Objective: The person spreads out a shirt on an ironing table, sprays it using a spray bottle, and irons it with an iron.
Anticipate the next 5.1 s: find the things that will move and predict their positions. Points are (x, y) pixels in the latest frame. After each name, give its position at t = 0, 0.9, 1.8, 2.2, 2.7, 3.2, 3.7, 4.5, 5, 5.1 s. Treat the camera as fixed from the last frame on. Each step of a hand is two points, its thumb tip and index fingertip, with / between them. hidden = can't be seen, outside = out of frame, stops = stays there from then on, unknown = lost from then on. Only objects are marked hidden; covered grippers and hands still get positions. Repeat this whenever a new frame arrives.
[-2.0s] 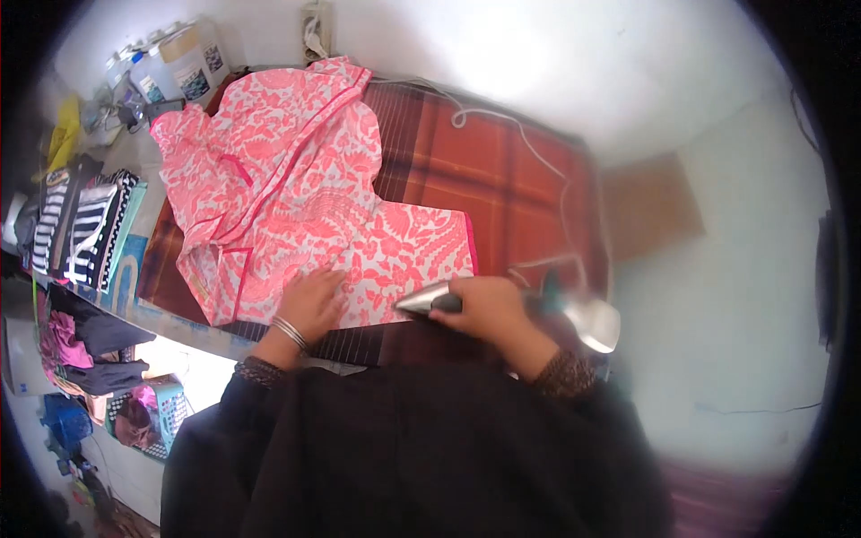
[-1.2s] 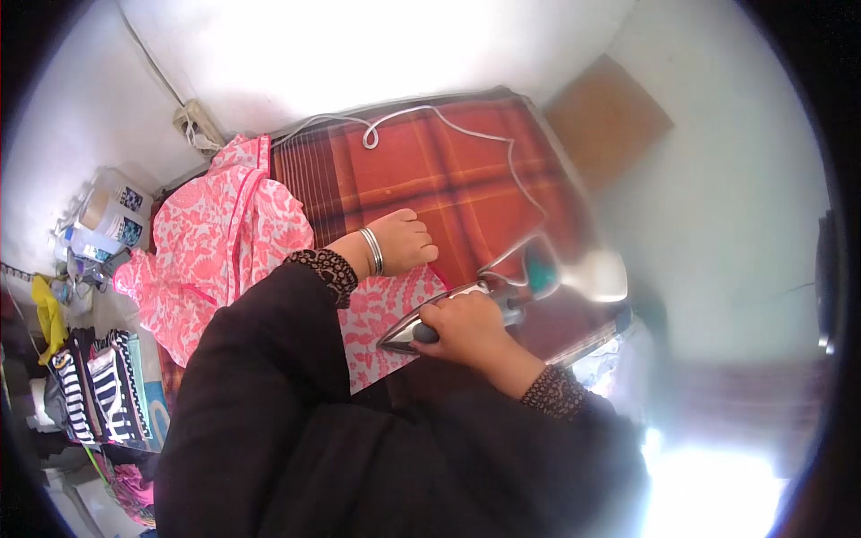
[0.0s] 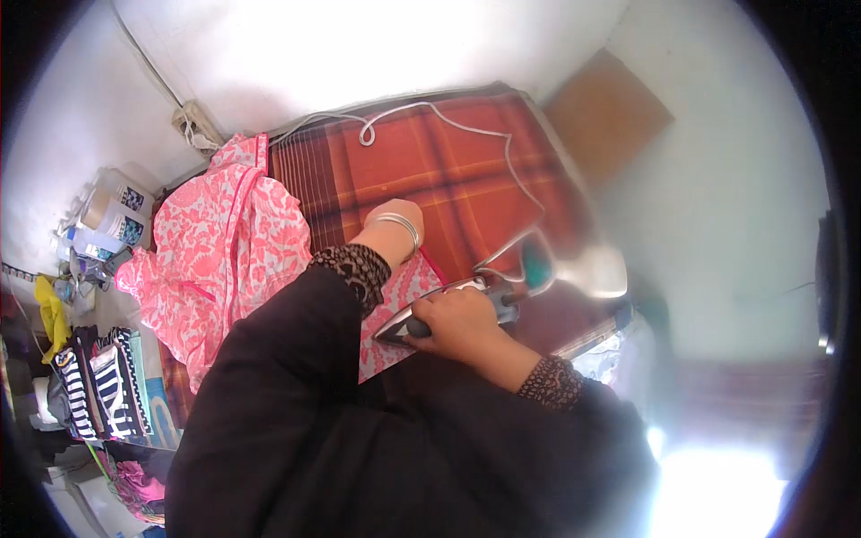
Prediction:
pink and white patterned shirt: (256, 262) (251, 282) (253, 302) (248, 309) (206, 333) (158, 425) (259, 315) (222, 340) stops
electric clothes iron: (433, 316) (421, 255) (437, 191) (452, 190) (452, 190) (452, 190) (452, 190) (311, 313) (308, 343) (319, 345)
left hand: (406, 236)/(402, 232) (341, 352)/(325, 316) (278, 418)/(274, 398) (253, 417)/(244, 401) (154, 421)/(149, 415) unknown
right hand: (412, 338)/(428, 317) (395, 252)/(417, 234) (412, 193)/(408, 157) (450, 324)/(442, 315) (404, 321)/(408, 319) (393, 355)/(381, 328) (368, 346)/(362, 316) (303, 309)/(318, 285) (298, 343)/(312, 324) (306, 334)/(323, 315)

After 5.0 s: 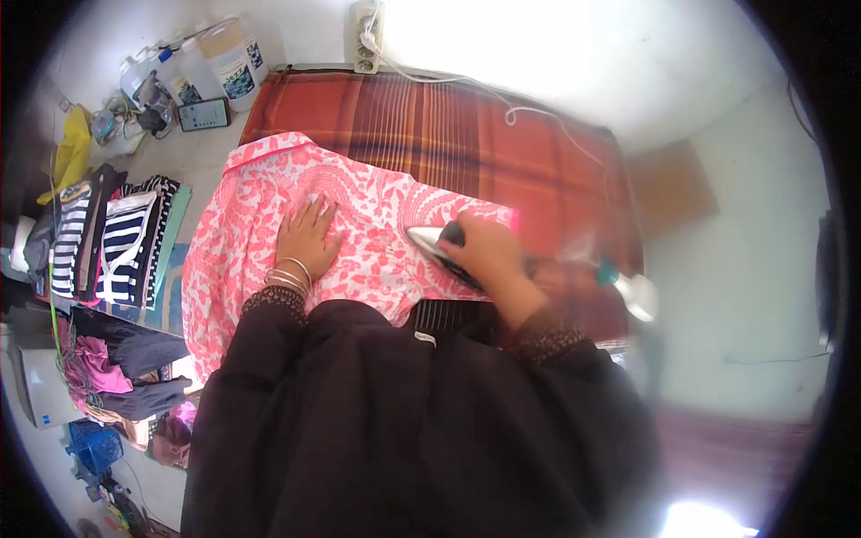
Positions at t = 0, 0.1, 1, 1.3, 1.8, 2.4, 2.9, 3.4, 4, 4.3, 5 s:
pink and white patterned shirt: (307, 231) (307, 231) (307, 231) (307, 231) (323, 229) (333, 238) stops
electric clothes iron: (452, 253) (459, 258) (448, 256) (483, 248) (440, 259) (408, 207) (470, 217) (492, 234) (526, 204) (598, 174) (602, 147)
right hand: (442, 249)/(460, 238) (453, 244)/(473, 234) (441, 247)/(463, 238) (485, 226)/(504, 221) (432, 255)/(456, 239) (403, 189)/(421, 178) (468, 200)/(484, 193) (485, 228)/(504, 224) (524, 200)/(529, 191) (599, 162)/(599, 154) (612, 146)/(617, 139)

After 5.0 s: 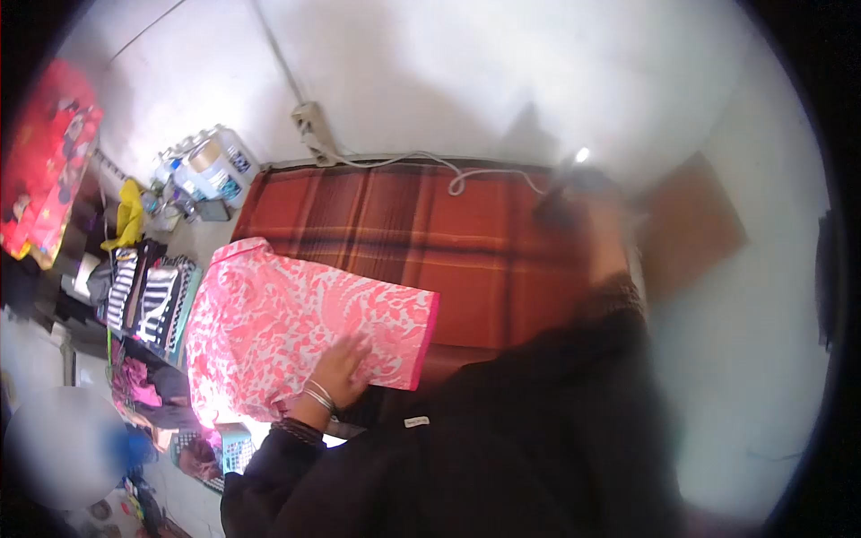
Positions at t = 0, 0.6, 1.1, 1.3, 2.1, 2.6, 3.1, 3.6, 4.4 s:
pink and white patterned shirt: (285, 330) (314, 304) (265, 324) (168, 361) (92, 373) (99, 385) (105, 403) (193, 353) (283, 302)
left hand: (369, 374)/(369, 343) (239, 241)/(238, 236) (170, 310)/(178, 308) (59, 362)/(64, 346) unknown
right hand: (580, 191)/(591, 180) (564, 244)/(569, 239) (347, 364)/(351, 345) (252, 361)/(250, 346) (136, 428)/(131, 417) (128, 377)/(134, 362) (181, 420)/(174, 403) (271, 438)/(272, 425) (411, 311)/(436, 298)

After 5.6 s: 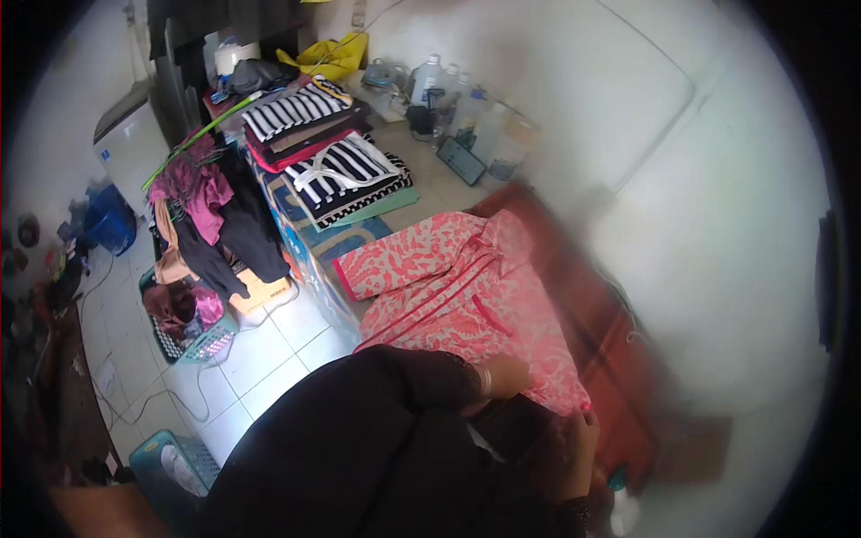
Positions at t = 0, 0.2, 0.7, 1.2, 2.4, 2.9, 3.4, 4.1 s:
pink and white patterned shirt: (451, 299) (455, 294) (478, 274) (500, 330) (497, 349) (483, 334) stops
white spray bottle with teal nozzle: (623, 507) (623, 507) (623, 507) (623, 507) (623, 507) (623, 507) (620, 478) (619, 483)
left hand: (517, 385)/(516, 383) (513, 388)/(514, 384) (598, 318)/(598, 316) (544, 428)/(541, 424) (577, 362)/(577, 351) (580, 404)/(591, 394) (568, 366)/(585, 345) (524, 364)/(532, 347)
right hand: (576, 407)/(576, 413) (578, 415)/(580, 412) (651, 361)/(656, 360) (580, 473)/(580, 472) (578, 428)/(596, 412) (621, 466)/(638, 454) (618, 464)/(622, 454) (610, 460)/(609, 448)

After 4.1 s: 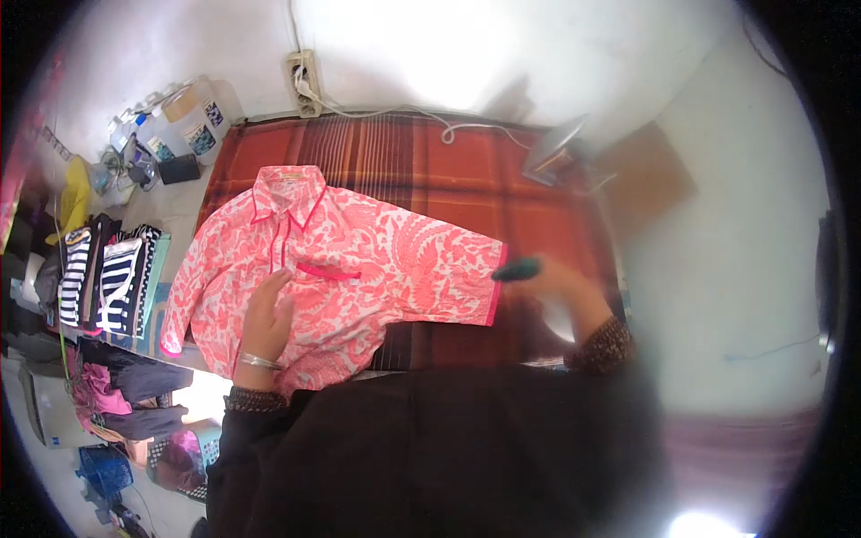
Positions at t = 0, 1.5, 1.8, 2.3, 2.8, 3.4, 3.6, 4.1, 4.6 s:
pink and white patterned shirt: (312, 276) (312, 276) (305, 277) (303, 277) (294, 271) (316, 256) stops
electric clothes iron: (558, 153) (448, 310) (459, 315) (443, 313) (421, 295) (380, 294) (400, 249) (358, 203) (347, 215)
white spray bottle with teal nozzle: (549, 299) (599, 294) stops
left hand: (287, 297)/(284, 273) (388, 337)/(378, 323) (368, 335)/(364, 329) (363, 339)/(360, 328) (361, 338)/(356, 328) (341, 225)/(343, 215) (357, 193)/(356, 184) (343, 196)/(339, 194) (342, 195)/(339, 192)
right hand: (508, 285)/(498, 272) (439, 314)/(451, 295) (455, 317)/(464, 296) (438, 312)/(445, 290) (424, 292)/(439, 276) (396, 289)/(422, 282) (415, 245)/(440, 239) (385, 202)/(409, 198) (387, 220)/(413, 219)

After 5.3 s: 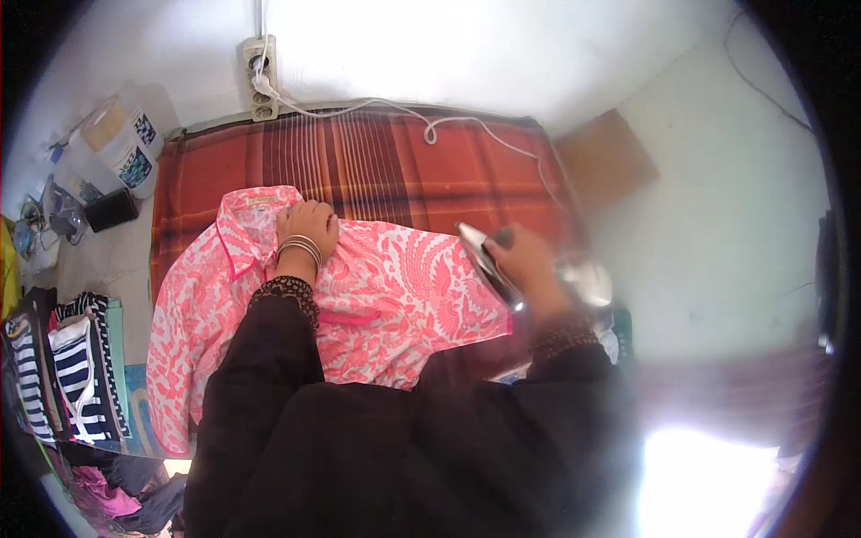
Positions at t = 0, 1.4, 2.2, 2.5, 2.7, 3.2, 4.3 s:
pink and white patterned shirt: (320, 296) (320, 296) (337, 310) (358, 356) (325, 334) (190, 20) (301, 284)
electric clothes iron: (494, 265) (492, 308) (623, 236) stops
left hand: (332, 219)/(326, 216) (332, 219)/(325, 216) (334, 251)/(321, 242) (270, 332)/(253, 313) (153, 296)/(143, 290) unknown
right hand: (491, 243)/(506, 234) (444, 328)/(460, 315) (479, 244)/(473, 229) (537, 270)/(534, 261) (544, 241)/(534, 220) (698, 101)/(698, 88) (489, 246)/(485, 221)

